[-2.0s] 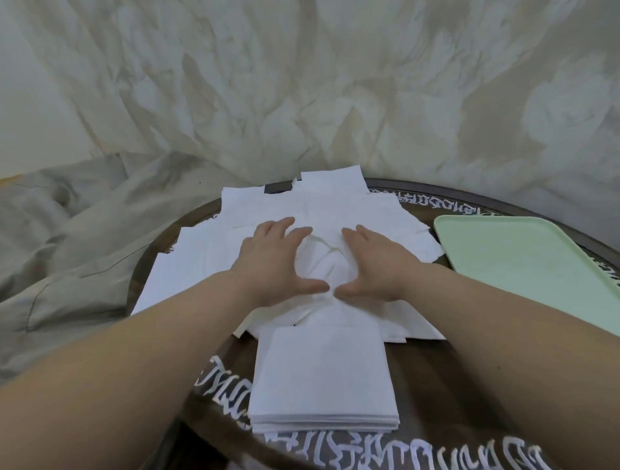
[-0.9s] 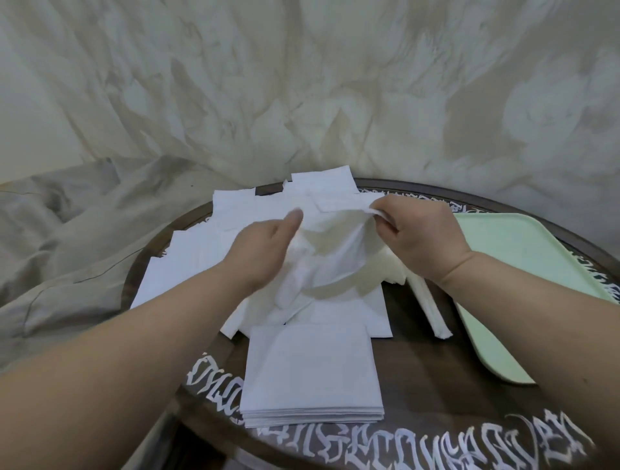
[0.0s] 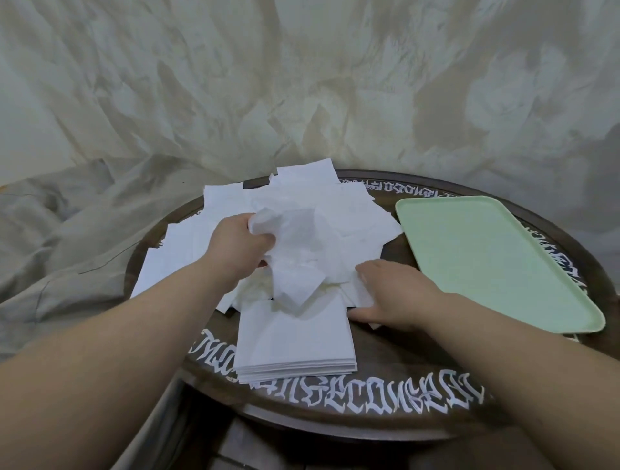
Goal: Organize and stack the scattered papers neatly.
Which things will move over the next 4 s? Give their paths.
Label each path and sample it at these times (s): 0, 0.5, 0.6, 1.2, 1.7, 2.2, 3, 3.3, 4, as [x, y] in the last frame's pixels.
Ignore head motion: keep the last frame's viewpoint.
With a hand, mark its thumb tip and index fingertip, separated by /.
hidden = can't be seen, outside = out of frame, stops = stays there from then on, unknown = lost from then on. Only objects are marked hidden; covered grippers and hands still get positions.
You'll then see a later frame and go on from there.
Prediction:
bunch of white paper napkins: [293, 254] [299, 266] [299, 259] [267, 249] [219, 260] [233, 285] [206, 261] [188, 272] [187, 278]
white paper napkin: [363, 291] [365, 266] [368, 253] [343, 223] [322, 238] [293, 294] [287, 277] [293, 328] [289, 325]
left hand: [268, 238]/[279, 233] [277, 262]/[277, 259] [274, 257]/[276, 259] [237, 236]/[246, 222] [193, 268]/[192, 249] [235, 291]/[232, 279] [227, 276]/[215, 275] [208, 282]/[195, 276] [207, 294]/[185, 276]
right hand: [345, 308]/[359, 278] [377, 265]/[387, 274] [384, 249]/[388, 251] [370, 221]/[372, 229] [354, 239]/[352, 248] [298, 294]/[296, 295] [320, 281]/[311, 275] [311, 346]/[312, 335] [308, 339]/[314, 347]

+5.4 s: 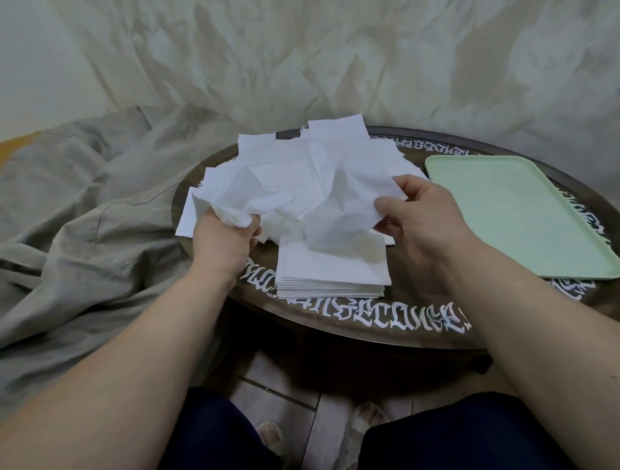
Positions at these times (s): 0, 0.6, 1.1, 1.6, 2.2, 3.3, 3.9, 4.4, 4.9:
bunch of white paper napkins: [242, 197] [255, 198] [245, 198] [317, 208] [318, 234] [318, 243] [325, 245] [322, 253] [330, 234]
white paper napkin: [351, 202] [349, 239] [338, 258] [346, 276] [346, 276] hidden hidden hidden hidden
left hand: [255, 210]/[248, 202] [265, 209]/[264, 208] [259, 198]/[259, 202] [300, 208]/[304, 202] [271, 225]/[279, 224] [274, 247]/[279, 250] [284, 247]/[277, 246] [271, 237]/[273, 251] [292, 228]/[289, 235]
right hand: [377, 208]/[373, 192] [394, 236]/[391, 243] [384, 254]/[399, 266] [361, 203]/[354, 202] [380, 237]/[370, 240] [388, 232]/[375, 240] [382, 244]/[377, 238] [373, 262]/[365, 255] [371, 236]/[374, 221]

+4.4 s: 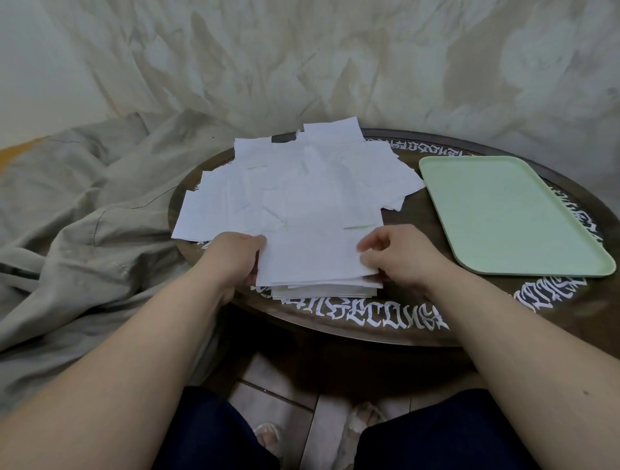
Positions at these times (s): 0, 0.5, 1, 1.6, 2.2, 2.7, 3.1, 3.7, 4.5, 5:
bunch of white paper napkins: [315, 254] [322, 234] [337, 230] [319, 252] [332, 252] [336, 252] [336, 251] [337, 241] [329, 250] [332, 251]
left hand: [265, 239]/[268, 252] [284, 229]/[282, 236] [297, 234]/[297, 237] [280, 246]/[269, 240] [293, 252]/[287, 221] [301, 276]/[301, 263] [298, 273]/[295, 272] [298, 250]/[300, 251] [295, 281]/[292, 273] [299, 283]/[294, 276]
right hand: [366, 262]/[358, 255] [363, 236]/[366, 221] [379, 225]/[386, 200] [363, 252]/[370, 244] [380, 247]/[383, 239] [376, 265]/[369, 235] [381, 262]/[378, 266] [384, 260]/[380, 262] [374, 254]/[369, 257] [376, 256]/[372, 260]

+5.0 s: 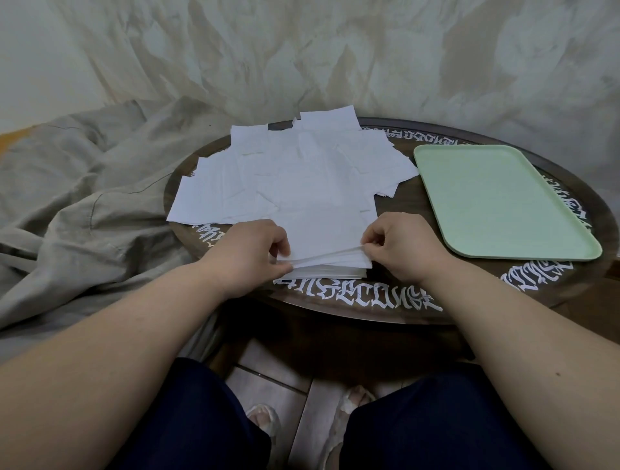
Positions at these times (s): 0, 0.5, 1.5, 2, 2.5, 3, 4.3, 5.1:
left hand: [290, 263]/[285, 256] [288, 259]/[287, 254] [280, 251]/[279, 254] [286, 257]/[283, 259] [278, 255]/[280, 259] [285, 252]/[284, 251] [284, 244]/[284, 242] [271, 239]/[275, 238]
right hand: [366, 238]/[363, 243] [361, 247]/[356, 244] [367, 249]/[362, 240] [370, 245]/[364, 242] [372, 247]/[364, 247] [361, 253]/[359, 246] [359, 259]/[364, 246] [370, 242]/[362, 242]

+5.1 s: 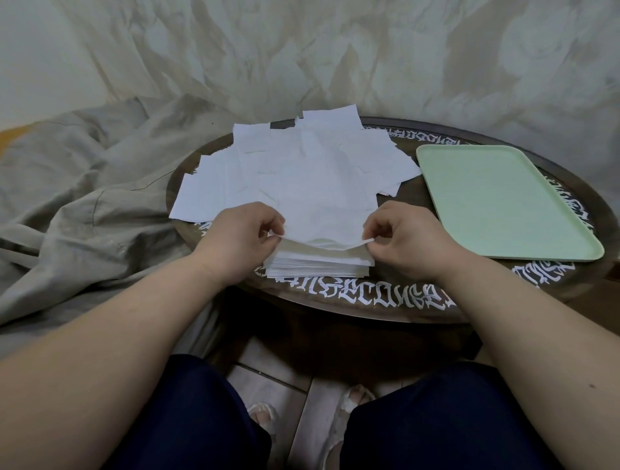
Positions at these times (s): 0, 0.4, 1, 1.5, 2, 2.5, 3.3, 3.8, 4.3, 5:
neat stack of white napkins: [319, 265] [319, 265] [319, 265] [319, 265] [319, 265] [319, 265] [320, 248] [321, 238] [318, 234] [320, 231]
left hand: [274, 237]/[279, 235] [276, 250]/[282, 248] [270, 230]/[271, 232] [284, 236]/[273, 226] [273, 236]/[265, 228] [270, 238]/[263, 236] [299, 256]/[307, 235] [298, 263]/[315, 230] [302, 250]/[314, 233] [293, 203]/[286, 175]
right hand: [373, 240]/[365, 241] [362, 259]/[366, 252] [354, 264]/[363, 255] [356, 262]/[359, 261] [350, 260]/[358, 254] [350, 265]/[366, 255] [337, 270]/[345, 261] [340, 264]/[329, 228] [329, 259]/[333, 227] [317, 189]/[339, 187]

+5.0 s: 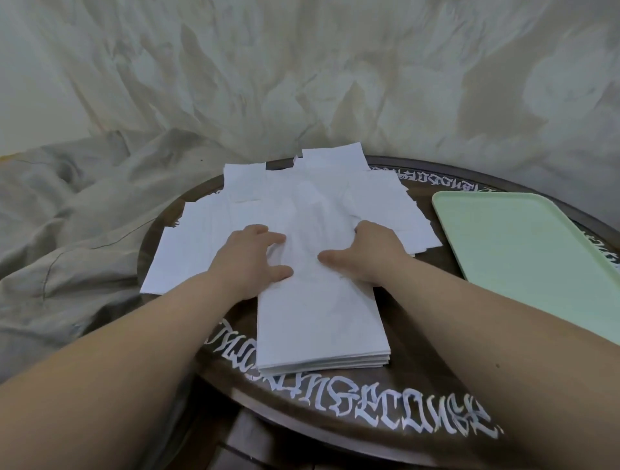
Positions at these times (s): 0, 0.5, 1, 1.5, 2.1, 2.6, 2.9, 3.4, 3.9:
bunch of white paper napkins: [312, 242] [315, 232] [323, 222] [363, 180] [326, 183] [266, 267] [273, 306] [282, 349] [283, 309]
left hand: [292, 267]/[283, 230] [289, 247]/[284, 215] [301, 225]/[282, 196] [299, 211]/[286, 191] [348, 176]/[351, 178] [279, 294]/[279, 265] [269, 335]/[271, 298] [267, 352]/[273, 333] [289, 309]/[273, 301]
right hand: [322, 253]/[348, 249] [332, 233]/[343, 228] [335, 229]/[350, 214] [399, 169]/[395, 174] [359, 181]/[355, 181] [344, 200]/[345, 181] [322, 253]/[321, 230] [315, 275]/[317, 230] [360, 277]/[361, 272]

